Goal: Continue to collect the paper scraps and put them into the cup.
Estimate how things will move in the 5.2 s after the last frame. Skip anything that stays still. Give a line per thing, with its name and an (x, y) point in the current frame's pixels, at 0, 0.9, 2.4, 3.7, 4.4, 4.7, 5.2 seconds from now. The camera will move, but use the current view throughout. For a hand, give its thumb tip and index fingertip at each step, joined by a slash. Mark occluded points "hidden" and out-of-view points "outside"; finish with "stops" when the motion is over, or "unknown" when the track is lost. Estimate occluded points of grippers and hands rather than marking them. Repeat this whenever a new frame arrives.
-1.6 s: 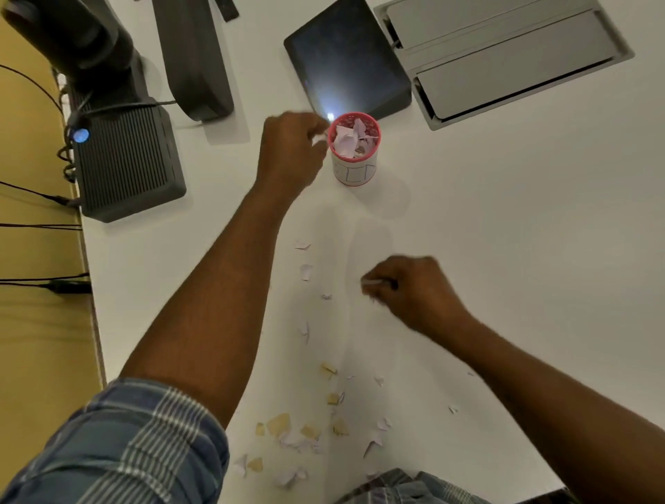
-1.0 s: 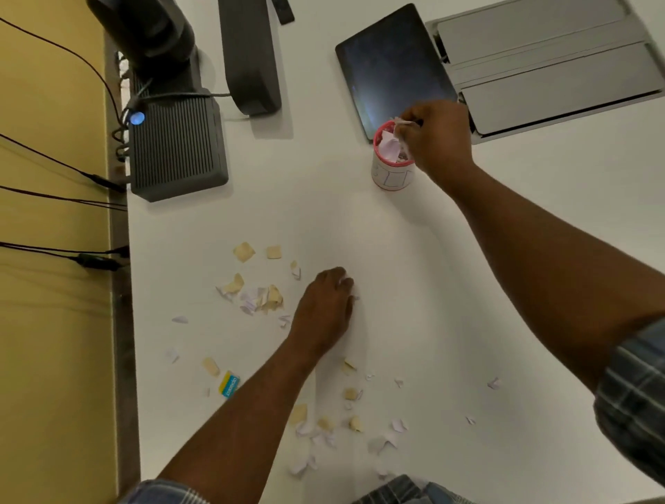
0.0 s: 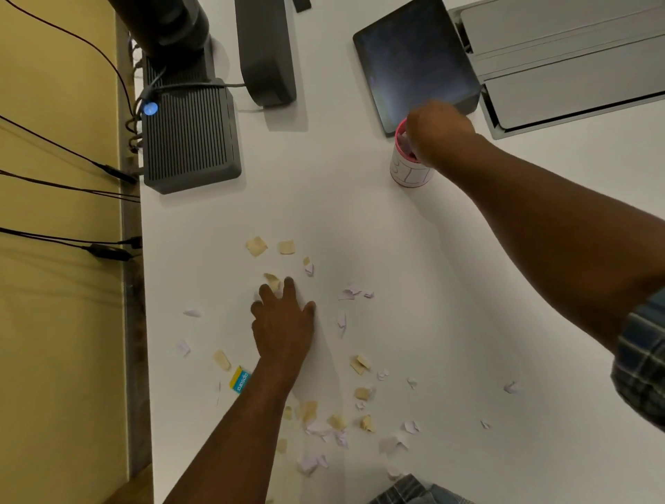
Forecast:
white and tan paper scraps: (273, 284) (317, 264) hidden hidden hidden hidden hidden
white paper scraps: hidden hidden hidden (424, 397) (426, 401) (425, 367) (439, 183)
white paper scraps: hidden hidden hidden (333, 446) (365, 413) (366, 386) (351, 323)
left hand: (309, 301)/(285, 281) (322, 264)/(319, 259) (434, 146)/(426, 125) (351, 467)/(310, 406) (355, 414)/(361, 410) (360, 390)/(363, 386) (353, 318)/(349, 311)
right hand: (426, 149)/(427, 131) (430, 152)/(429, 136) (403, 383)/(404, 384) (435, 406)/(433, 397) (433, 409)/(432, 400) (429, 374)/(429, 366) (435, 186)/(442, 178)

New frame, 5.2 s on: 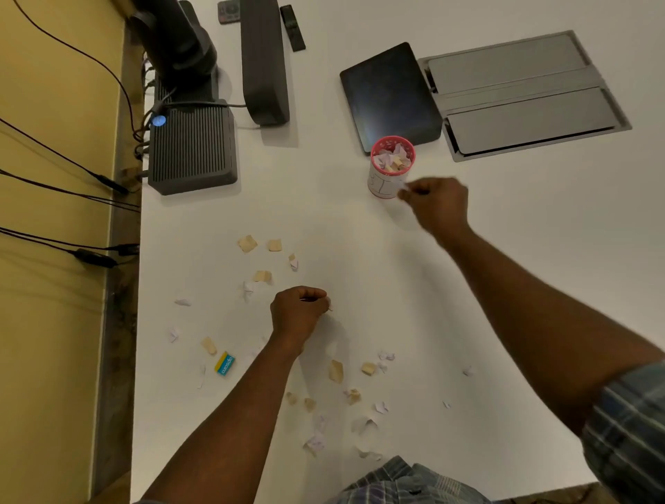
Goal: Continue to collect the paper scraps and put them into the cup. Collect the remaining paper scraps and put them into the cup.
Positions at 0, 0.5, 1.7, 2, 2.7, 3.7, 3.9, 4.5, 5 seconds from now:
bunch of tan and white scraps: hidden hidden (361, 377) (361, 377) (353, 383) (330, 381) (328, 378) (303, 385) (322, 375)
bunch of white paper scraps: hidden hidden (315, 433) (315, 433) (315, 433) (311, 429) (312, 429) (296, 399) (296, 368)
left hand: (330, 302)/(326, 295) (331, 289)/(327, 284) (404, 155)/(395, 149) (406, 164)/(402, 147) (250, 417)/(246, 395) (320, 452)/(270, 392) (326, 453)/(276, 391) (301, 401)/(297, 388) (287, 368)/(293, 362)
right hand: (399, 189)/(405, 185) (387, 164)/(395, 151) (394, 346)/(389, 328) (380, 385)/(386, 330) (367, 451)/(372, 357) (337, 412)/(363, 345) (327, 432)/(346, 355) (309, 411)/(303, 386) (333, 376)/(325, 376)

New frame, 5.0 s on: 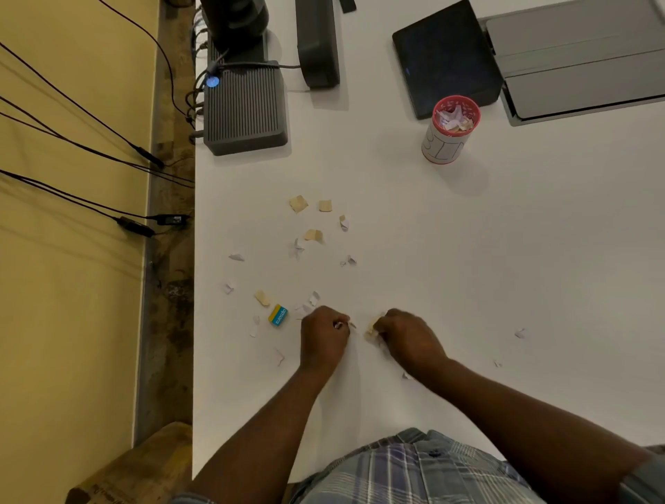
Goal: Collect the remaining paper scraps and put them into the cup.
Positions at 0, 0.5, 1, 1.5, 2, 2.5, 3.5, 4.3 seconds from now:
bunch of tan and white scraps: (375, 331) (430, 184) (444, 117) (446, 117) hidden hidden hidden hidden
bunch of white paper scraps: (347, 324) (352, 267) (359, 251) (394, 184) (455, 105) hidden hidden hidden
left hand: (340, 322)/(346, 317) (350, 264)/(349, 260) (361, 248)/(360, 242) (396, 183)/(399, 173) (454, 99)/(452, 96) (467, 119)/(458, 106) (303, 373)/(299, 355) (346, 367)/(310, 331)
right hand: (386, 333)/(377, 333) (441, 185)/(436, 179) (447, 124)/(461, 104) (453, 118)/(460, 105) (454, 195)/(460, 184) (423, 255)/(441, 224) (482, 339)/(514, 308) (374, 377)/(385, 330)

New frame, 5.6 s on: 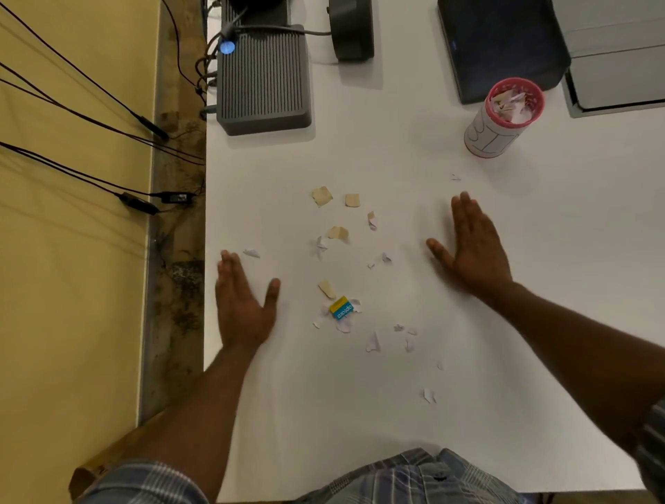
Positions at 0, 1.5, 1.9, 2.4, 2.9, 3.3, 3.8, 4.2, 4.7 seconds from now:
blue and yellow paper scrap: (341, 308) (341, 308) (341, 308) (353, 317) (355, 321) (371, 320) (372, 314) (362, 325) (352, 309)
bunch of tan and white scraps: (343, 223) (343, 223) (343, 223) (377, 304) (361, 301) (372, 302) (394, 308) (377, 327) (403, 319)
left hand: (274, 281)/(233, 255) (339, 342)/(308, 298) (333, 377)/(295, 336) (363, 352)/(339, 307) (372, 338)/(353, 299) (364, 323)/(358, 305) (384, 337)/(378, 284) (364, 327)/(369, 312) (357, 320)/(360, 309)
right hand: (433, 240)/(458, 199) (421, 344)/(428, 307) (413, 417)/(439, 356) (385, 336)/(391, 302) (365, 325)/(363, 285) (388, 320)/(382, 313) (388, 325)/(404, 292) (389, 356)/(385, 342) (418, 324)/(406, 318)

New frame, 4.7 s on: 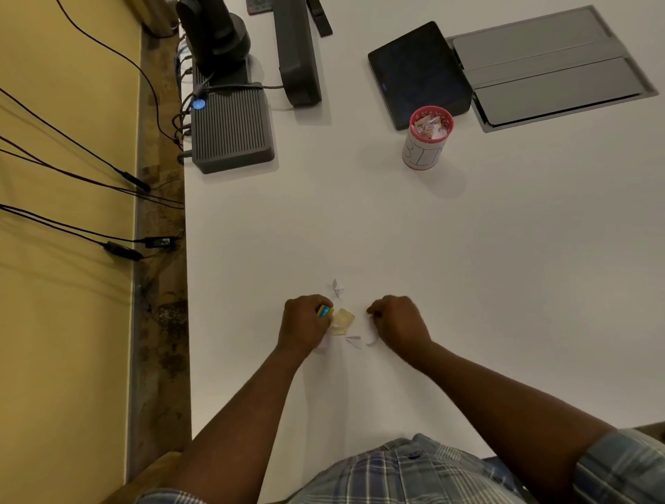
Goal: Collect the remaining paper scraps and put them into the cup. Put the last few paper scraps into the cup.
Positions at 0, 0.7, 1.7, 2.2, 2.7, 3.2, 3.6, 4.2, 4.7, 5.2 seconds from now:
blue and yellow paper scrap: (324, 311) (395, 149) hidden hidden (423, 130) stops
bunch of tan and white scraps: (370, 314) (439, 105) hidden hidden hidden hidden hidden hidden hidden hidden
small white paper scraps: (323, 344) (323, 344) (323, 344) (323, 344) (323, 344) (330, 323) (330, 352) (343, 356) (341, 373) (297, 343)
small tan and white scraps: (344, 318) (344, 318) (344, 318) (344, 318) (344, 318) (353, 323) (360, 326) (372, 332) (386, 330) (401, 329)
left hand: (327, 316)/(329, 307) (403, 160)/(400, 148) (423, 118)/(422, 119) (419, 118)/(418, 124) (340, 232)/(346, 224) (333, 328)/(328, 304) (328, 363)/(330, 349) (351, 361)/(337, 333) (332, 369)/(336, 371) (300, 352)/(299, 346)
right hand: (380, 313)/(370, 310) (444, 104)/(443, 115) (431, 122)/(436, 114) (433, 117)/(438, 111) (404, 229)/(397, 223) (337, 315)/(330, 287) (368, 349)/(361, 342) (359, 358)/(374, 323) (377, 377)/(377, 376) (409, 331)/(407, 326)

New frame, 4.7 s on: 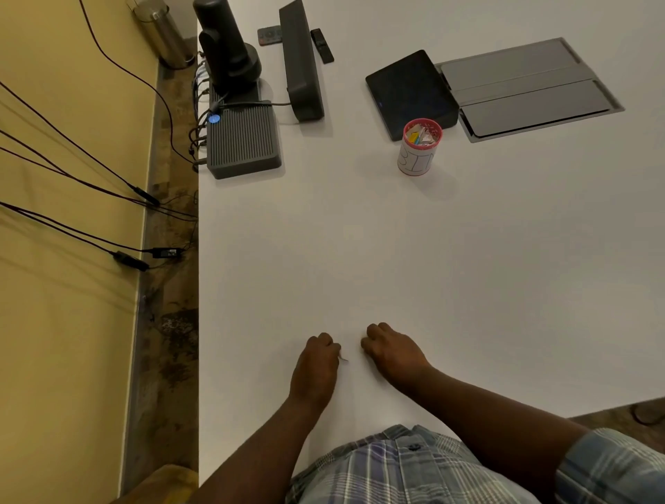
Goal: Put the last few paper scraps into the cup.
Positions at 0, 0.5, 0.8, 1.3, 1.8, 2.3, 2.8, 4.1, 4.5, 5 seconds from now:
small white paper scraps: (342, 358) (301, 328) (297, 320) (302, 320) (320, 311) (356, 265) (375, 232) hidden hidden hidden
small tan and white scraps: (384, 316) (398, 314) (394, 313) (396, 313) (399, 313) (440, 268) hidden (425, 127) hidden hidden
left hand: (334, 352)/(338, 355) (304, 334)/(303, 328) (301, 327)/(299, 321) (306, 326)/(304, 321) (325, 316)/(323, 311) (362, 269)/(359, 265) (382, 235)/(380, 229) (424, 124)/(419, 120) (410, 133)/(415, 139) (421, 129)/(419, 122)
right hand: (377, 361)/(376, 359) (406, 314)/(404, 310) (408, 312)/(398, 310) (408, 360)/(398, 347) (405, 313)/(405, 311) (447, 270)/(442, 272) (425, 336)/(418, 327) (425, 129)/(428, 117) (425, 129)/(421, 134) (435, 140)/(435, 129)

